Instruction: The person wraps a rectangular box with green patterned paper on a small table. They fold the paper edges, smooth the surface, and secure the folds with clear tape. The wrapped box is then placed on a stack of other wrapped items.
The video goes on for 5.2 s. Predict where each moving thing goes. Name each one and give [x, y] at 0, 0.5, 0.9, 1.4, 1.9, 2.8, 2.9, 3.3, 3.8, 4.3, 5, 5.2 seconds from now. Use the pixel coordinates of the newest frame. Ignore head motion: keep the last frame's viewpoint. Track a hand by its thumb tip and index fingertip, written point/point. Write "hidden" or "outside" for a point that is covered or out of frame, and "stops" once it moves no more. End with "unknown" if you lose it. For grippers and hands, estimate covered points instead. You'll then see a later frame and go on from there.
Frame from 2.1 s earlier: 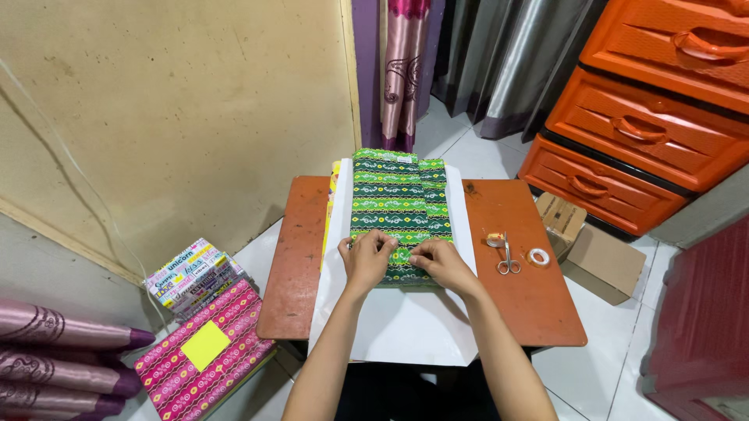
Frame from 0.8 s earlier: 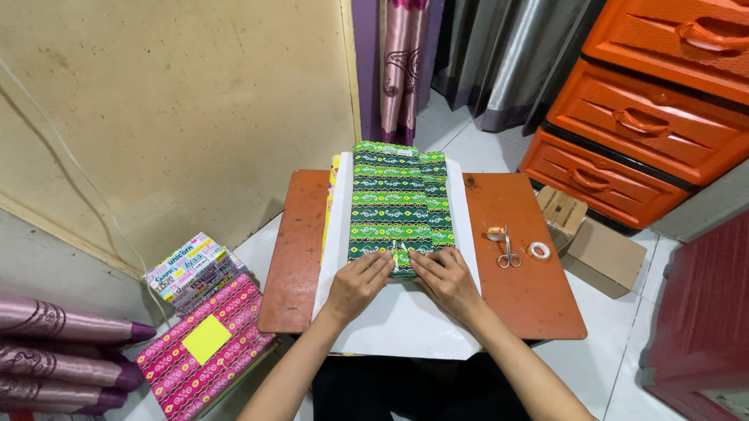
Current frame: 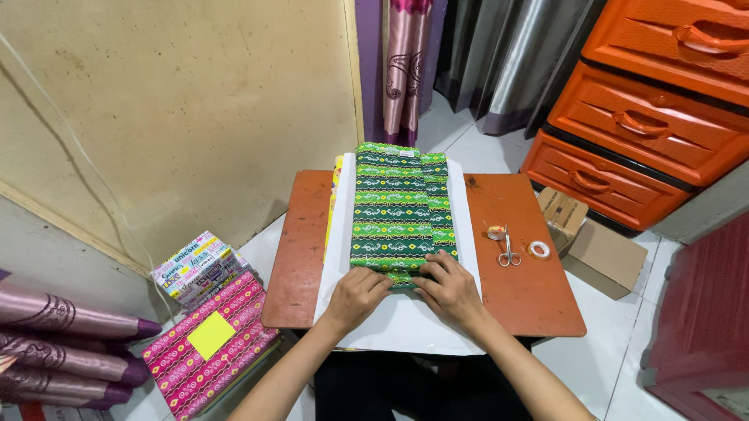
left hand: [389, 295]/[388, 284] [384, 282]/[377, 270] [384, 276]/[375, 267] [386, 273]/[373, 264] [385, 269]/[387, 258] [384, 268]/[386, 259] [385, 268]/[387, 259] [384, 267]/[386, 259] [382, 266]/[386, 257] [384, 272]/[386, 261] [385, 264]/[388, 257] [385, 264]/[391, 258]
right hand: [417, 289]/[416, 279] [416, 277]/[425, 272] [417, 277]/[427, 270] [419, 274]/[429, 269] [406, 277]/[412, 254] [418, 271]/[416, 255] [417, 270]/[415, 255] [443, 235]/[448, 221] [424, 219]/[439, 211] [423, 238]/[451, 204] [476, 225]/[486, 218] [492, 235]/[519, 218]

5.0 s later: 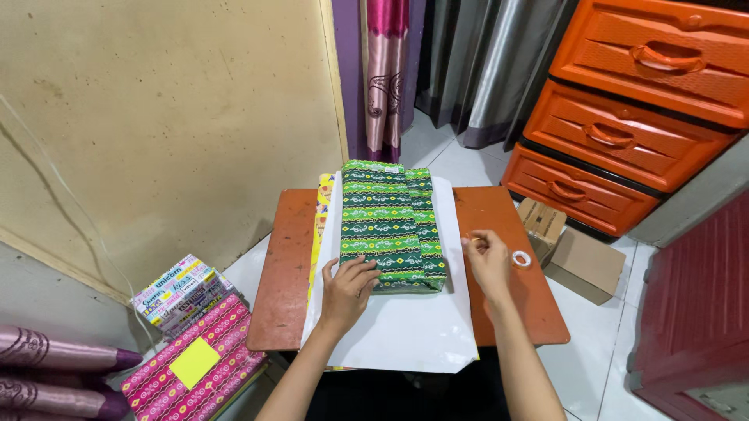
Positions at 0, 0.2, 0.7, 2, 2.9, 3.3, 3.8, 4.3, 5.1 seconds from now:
small metal scissors: [494, 256] [495, 254] [495, 248] [401, 291] hidden hidden [419, 261] [421, 269] [426, 263]
clear tape roll with orange core: [479, 242] [479, 242] [483, 246] [396, 296] [392, 289] stops
left hand: [375, 282]/[378, 274] [376, 282]/[381, 275] [390, 289]/[399, 289] [399, 295]/[401, 297] [398, 284]/[398, 282] [396, 277]/[397, 283] [387, 271]/[396, 275] [395, 278]/[403, 277] [398, 276]/[399, 281]
right hand: [464, 240]/[473, 233] [480, 249]/[505, 232] [484, 246]/[492, 240] [410, 297]/[400, 284] [407, 281]/[405, 265] [408, 273]/[406, 258] [420, 261]/[422, 255] [401, 280]/[399, 269] [411, 258]/[412, 259]

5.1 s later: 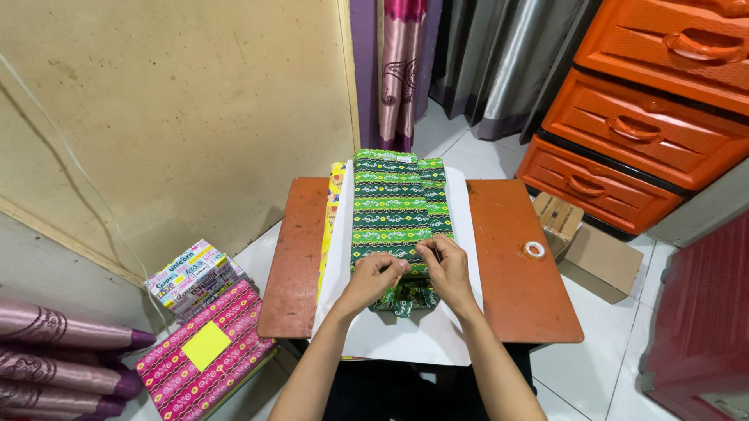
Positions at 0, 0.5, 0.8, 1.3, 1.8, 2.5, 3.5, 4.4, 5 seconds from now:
small metal scissors: [437, 253] [431, 255] [434, 253] [432, 267] [430, 281] [428, 281] [426, 271] [416, 276] [470, 262]
clear tape roll with orange core: [396, 278] [395, 277] [395, 276] [393, 275] [392, 274] [389, 276] [395, 277] [396, 277] [450, 245]
left hand: [406, 264]/[406, 270] [404, 269]/[414, 253] [405, 260]/[410, 245] [401, 261]/[406, 243] [400, 260]/[403, 241] [398, 264]/[406, 251] [401, 266]/[402, 236] [402, 264]/[382, 222] [391, 240]/[378, 225]
right hand: [420, 247]/[421, 248] [415, 249]/[417, 249] [426, 257]/[437, 242] [417, 276]/[421, 259] [433, 285]/[436, 277] [427, 295]/[428, 280] [428, 280]/[428, 268] [429, 289]/[424, 276] [475, 273]/[478, 264]

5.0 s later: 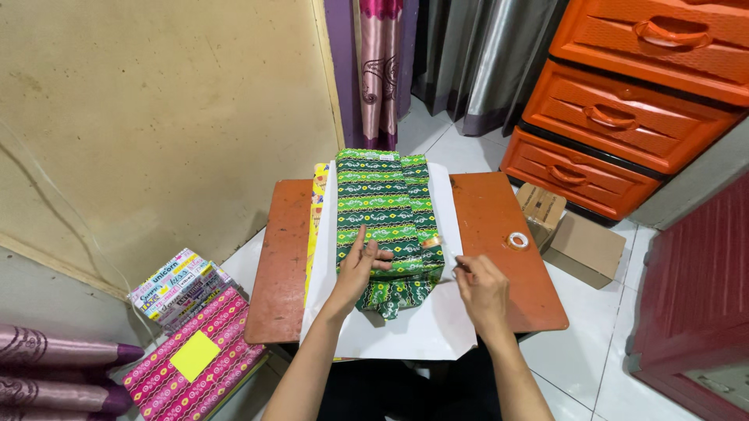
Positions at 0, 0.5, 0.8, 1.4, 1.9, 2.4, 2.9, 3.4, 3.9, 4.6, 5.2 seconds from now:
small metal scissors: [452, 258] [498, 257] [497, 257] [497, 265] stops
clear tape roll with orange core: [431, 243] [485, 241] [483, 239] [495, 241] stops
left hand: [373, 241]/[361, 226] [371, 244]/[356, 226] [373, 269]/[355, 225] [364, 293]/[360, 236] [371, 294]/[367, 242] [381, 301]/[366, 243] [378, 280]/[364, 239] [377, 278]/[353, 236] [374, 278]/[353, 235] [375, 279]/[378, 260] [381, 284]/[378, 267]
right hand: [458, 270]/[460, 260] [499, 266]/[503, 262] [497, 266]/[502, 262] [398, 304]/[395, 292] [393, 319]/[390, 297] [392, 289]/[393, 282] [391, 279]/[399, 273] [392, 235]/[386, 224] [371, 239]/[375, 226] [400, 273]/[400, 253] [399, 276]/[406, 250]

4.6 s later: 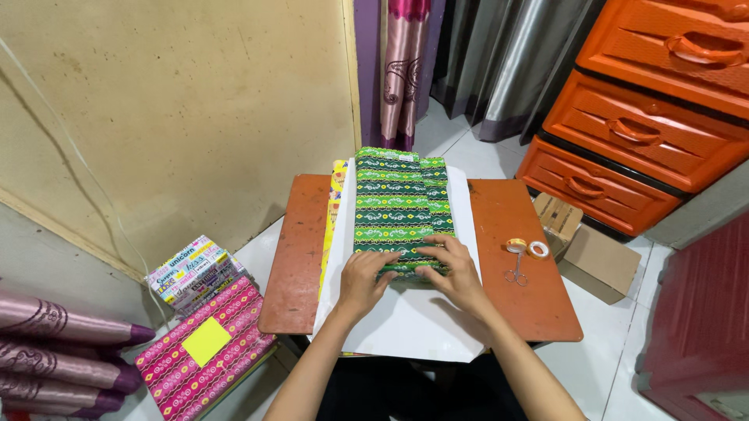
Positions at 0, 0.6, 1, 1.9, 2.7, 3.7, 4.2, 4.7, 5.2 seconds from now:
left hand: [394, 274]/[398, 256] [399, 280]/[397, 263] [399, 274]/[396, 263] [394, 271]/[394, 265] [395, 271]/[397, 263] [403, 274]/[393, 263] [403, 274]/[394, 263] [398, 265]/[395, 263] [352, 275]/[328, 276]
right hand: [419, 271]/[420, 251] [417, 274]/[426, 248] [426, 264]/[433, 238] [402, 272]/[387, 251] [402, 262]/[393, 241] [396, 273]/[393, 239] [403, 266]/[399, 228] [404, 249]/[408, 220] [449, 186]/[455, 185]

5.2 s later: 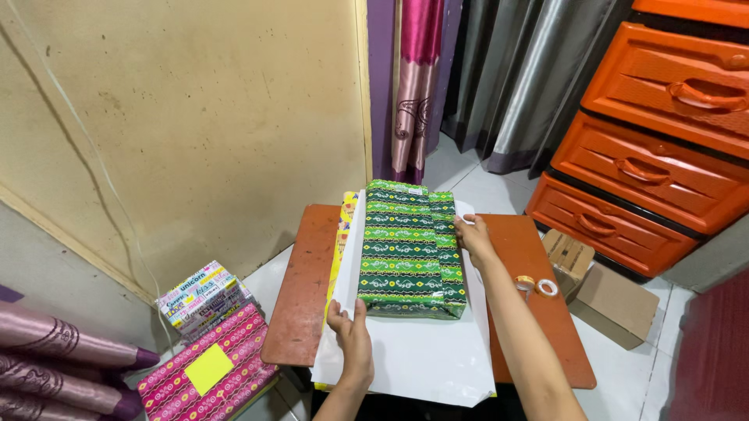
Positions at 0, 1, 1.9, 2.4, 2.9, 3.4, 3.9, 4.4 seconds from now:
box wrapped in green patterned paper: [411, 250] [412, 246] [416, 250] [409, 245] [415, 235] [431, 233] [439, 291] [436, 332]
white paper sheet: [405, 327] [410, 321] [406, 315] [429, 313] stops
left hand: [358, 303]/[335, 303] [370, 295]/[354, 293] [361, 323]/[346, 293] [370, 272]/[345, 262] [379, 276]/[365, 251] [404, 284]/[361, 273] [348, 267]/[350, 237] [378, 257]/[397, 239]
right hand: [455, 217]/[462, 216] [448, 192]/[448, 177] [452, 248]/[468, 230] [442, 238]/[445, 254] [453, 240]/[461, 234] [447, 270]/[478, 250] [552, 249]/[510, 247] [457, 280]/[460, 251]

